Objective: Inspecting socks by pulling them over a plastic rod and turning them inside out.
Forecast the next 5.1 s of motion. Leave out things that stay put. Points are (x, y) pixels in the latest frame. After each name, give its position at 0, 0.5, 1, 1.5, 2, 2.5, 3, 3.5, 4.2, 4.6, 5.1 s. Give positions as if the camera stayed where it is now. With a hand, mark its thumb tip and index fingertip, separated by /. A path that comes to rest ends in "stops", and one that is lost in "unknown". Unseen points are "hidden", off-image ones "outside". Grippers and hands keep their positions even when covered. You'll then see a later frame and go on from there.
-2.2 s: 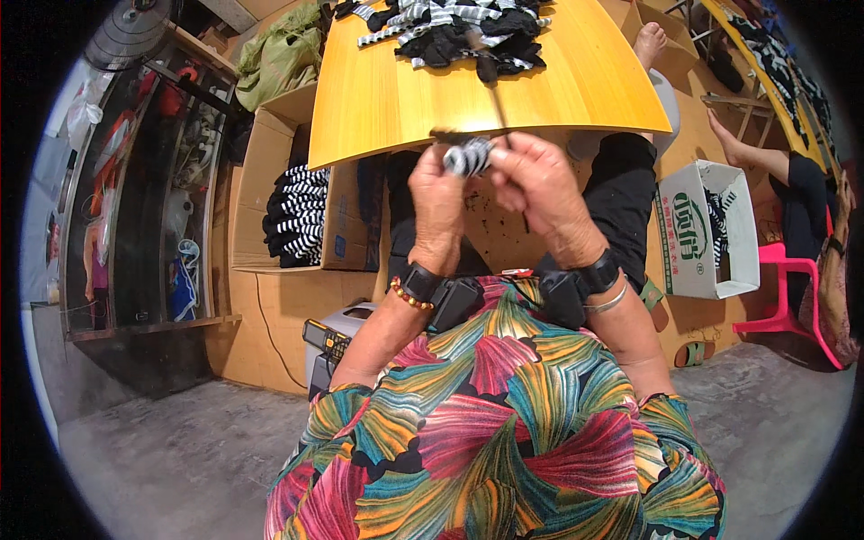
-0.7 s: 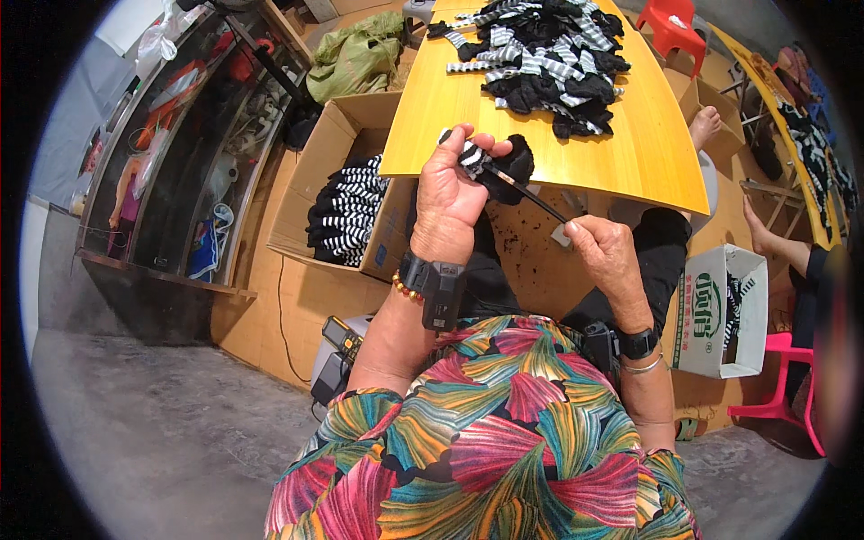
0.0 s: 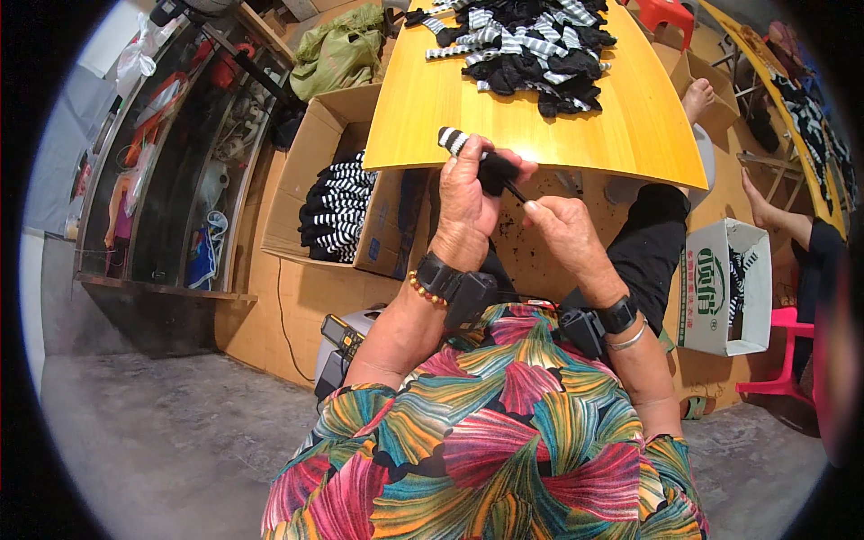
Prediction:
black and white striped sock: (482, 158) (476, 161) (452, 160) (461, 167) (472, 152) (490, 148) (469, 143) (483, 143) (493, 140) (493, 159) (501, 158)
thin black plastic rod: (517, 193) (504, 196) (540, 191) (533, 200) (512, 189) (522, 191) (522, 186) (523, 197) hidden hidden hidden
left hand: (472, 138)/(489, 148) (459, 119)/(472, 115) (418, 115)/(437, 124) (431, 120)/(457, 132) (456, 112)/(475, 133) (475, 129)/(498, 144) (450, 113)/(468, 121) (494, 142)/(510, 158) (519, 159)/(533, 186) (465, 132)/(493, 134) (477, 121)/(500, 146)
right hand: (529, 204)/(532, 221) (518, 201)/(515, 229) (571, 211)/(583, 225) (563, 218)/(579, 233) (535, 214)/(541, 232) (528, 196)/(525, 224) (540, 203)/(546, 221) (528, 198)/(519, 214) (520, 192)/(514, 212) (525, 201)/(520, 225) (543, 201)/(549, 215)

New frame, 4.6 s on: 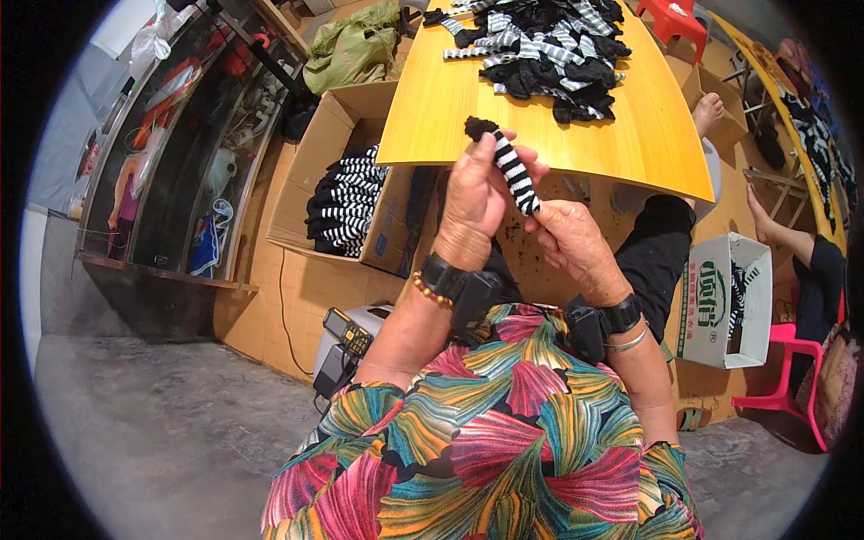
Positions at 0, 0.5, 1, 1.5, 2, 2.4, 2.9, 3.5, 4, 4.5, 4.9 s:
black and white striped sock: (509, 162) (516, 161) (523, 162) (530, 156) (514, 164) (512, 169) (520, 173) (516, 164) (518, 155) (518, 172) (527, 173)
left hand: (484, 133)/(510, 138) (496, 124)/(517, 149) (525, 153)/(534, 166) (537, 162)/(542, 168) (476, 117)/(502, 121) (486, 132)/(504, 141) (510, 144)/(524, 153) (460, 121)/(482, 117) (486, 128)/(481, 120) (489, 122)/(492, 111) (508, 130)/(506, 132)
right hand: (538, 205)/(531, 229) (555, 206)/(560, 221) (545, 208)/(539, 229) (551, 201)/(544, 222) (547, 212)/(544, 231) (543, 206)/(540, 228) (539, 203)/(538, 228) (550, 217)/(547, 238) (540, 202)/(536, 225) (552, 211)/(554, 227) (556, 208)/(558, 224)

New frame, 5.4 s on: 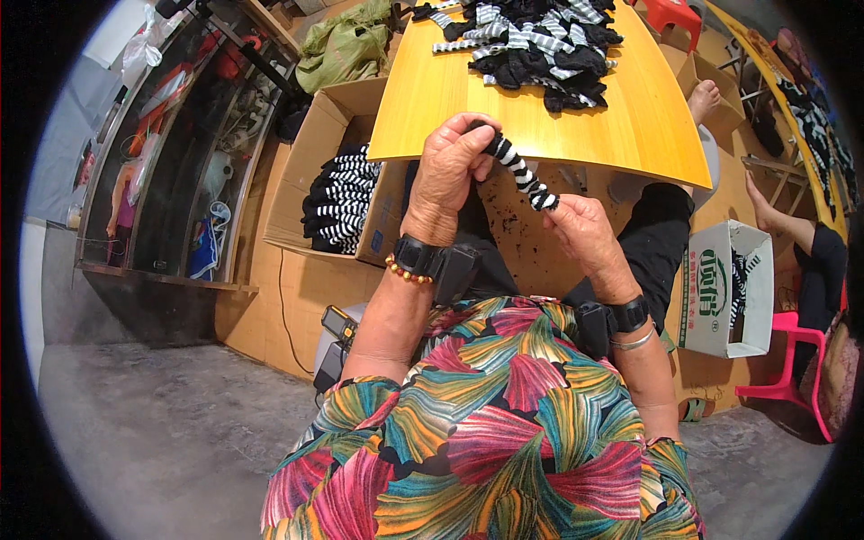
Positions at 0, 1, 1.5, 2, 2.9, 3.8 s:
left hand: (485, 126)/(494, 128) (485, 132)/(474, 122) (509, 123)/(512, 123) (481, 118)/(487, 120) (475, 121)/(477, 125) (472, 116)/(473, 129)

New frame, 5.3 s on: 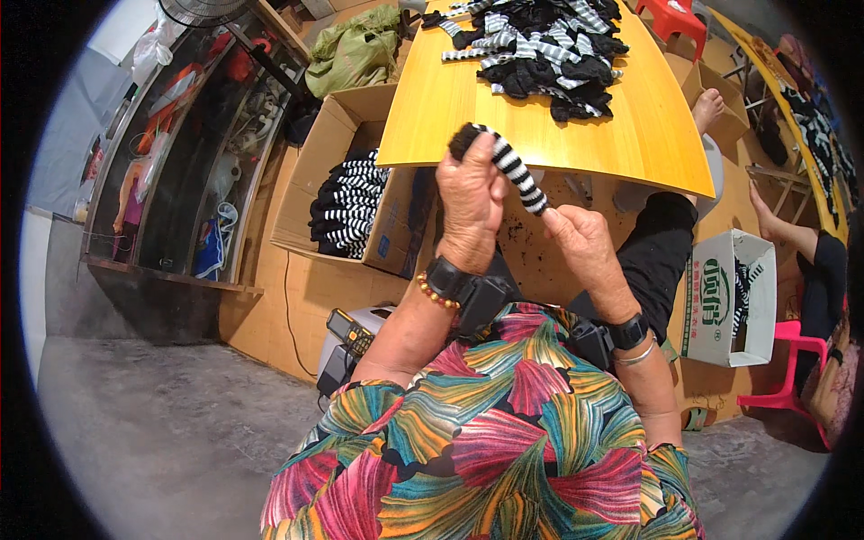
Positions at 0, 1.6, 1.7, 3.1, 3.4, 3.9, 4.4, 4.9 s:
black and white striped sock: (509, 162) (518, 161) (516, 157) (532, 165) (537, 177) (552, 181) (524, 187) (532, 194)
left hand: (486, 132)/(483, 139) (501, 135)/(497, 117) (495, 131)/(498, 116) (508, 143)/(495, 128) (513, 164)/(503, 135) (545, 173)/(552, 160) (495, 165)/(491, 142) (524, 186)/(532, 170)
right hand: (547, 213)/(552, 234) (542, 210)/(536, 237) (539, 205)/(536, 232) (574, 214)/(586, 223) (580, 223)/(586, 223) (565, 229)/(567, 234) (565, 242)/(570, 251) (551, 237)/(548, 257)

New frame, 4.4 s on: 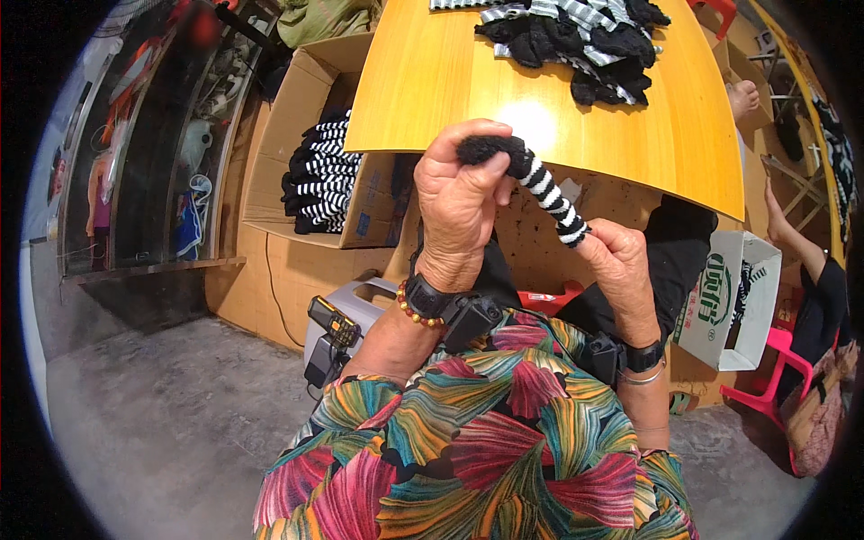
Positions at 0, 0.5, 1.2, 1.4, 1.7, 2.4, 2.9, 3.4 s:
black and white striped sock: (535, 177) (543, 185) (557, 172) (551, 175) (566, 179) (545, 171) (552, 168) (563, 165)
left hand: (505, 155)/(500, 124) (538, 182)/(547, 160) (522, 130)/(516, 122) (530, 139)/(511, 125) (560, 168)/(560, 148) (515, 137)/(508, 124) (537, 163)/(546, 143) (536, 115)/(546, 123)
right hand: (574, 238)/(577, 246) (560, 234)/(554, 254) (588, 228)/(596, 238) (582, 237)/(584, 253) (571, 231)/(558, 244) (568, 233)/(569, 247) (573, 217)/(570, 231) (594, 219)/(601, 225)

